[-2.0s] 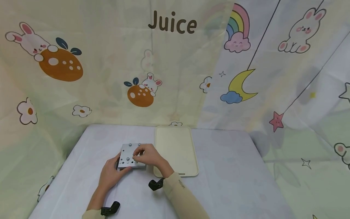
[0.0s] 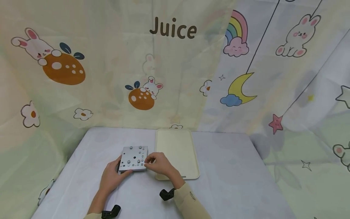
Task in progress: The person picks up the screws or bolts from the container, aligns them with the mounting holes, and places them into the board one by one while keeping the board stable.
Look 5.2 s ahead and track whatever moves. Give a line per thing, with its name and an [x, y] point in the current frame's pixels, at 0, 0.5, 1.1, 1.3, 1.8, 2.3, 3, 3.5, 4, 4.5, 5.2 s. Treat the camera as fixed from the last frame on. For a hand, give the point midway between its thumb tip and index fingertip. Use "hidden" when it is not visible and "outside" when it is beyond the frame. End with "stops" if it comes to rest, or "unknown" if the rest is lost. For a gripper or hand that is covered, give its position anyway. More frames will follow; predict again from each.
small silver screw: hidden hidden hidden hidden [180, 174] [178, 171] [156, 158] [137, 157] [127, 160] [124, 162] [124, 162]
right hand: [145, 166] [163, 169] [178, 174] [179, 175] [181, 176] [179, 175] [157, 161] [138, 160] [128, 161] [124, 163] [125, 163]

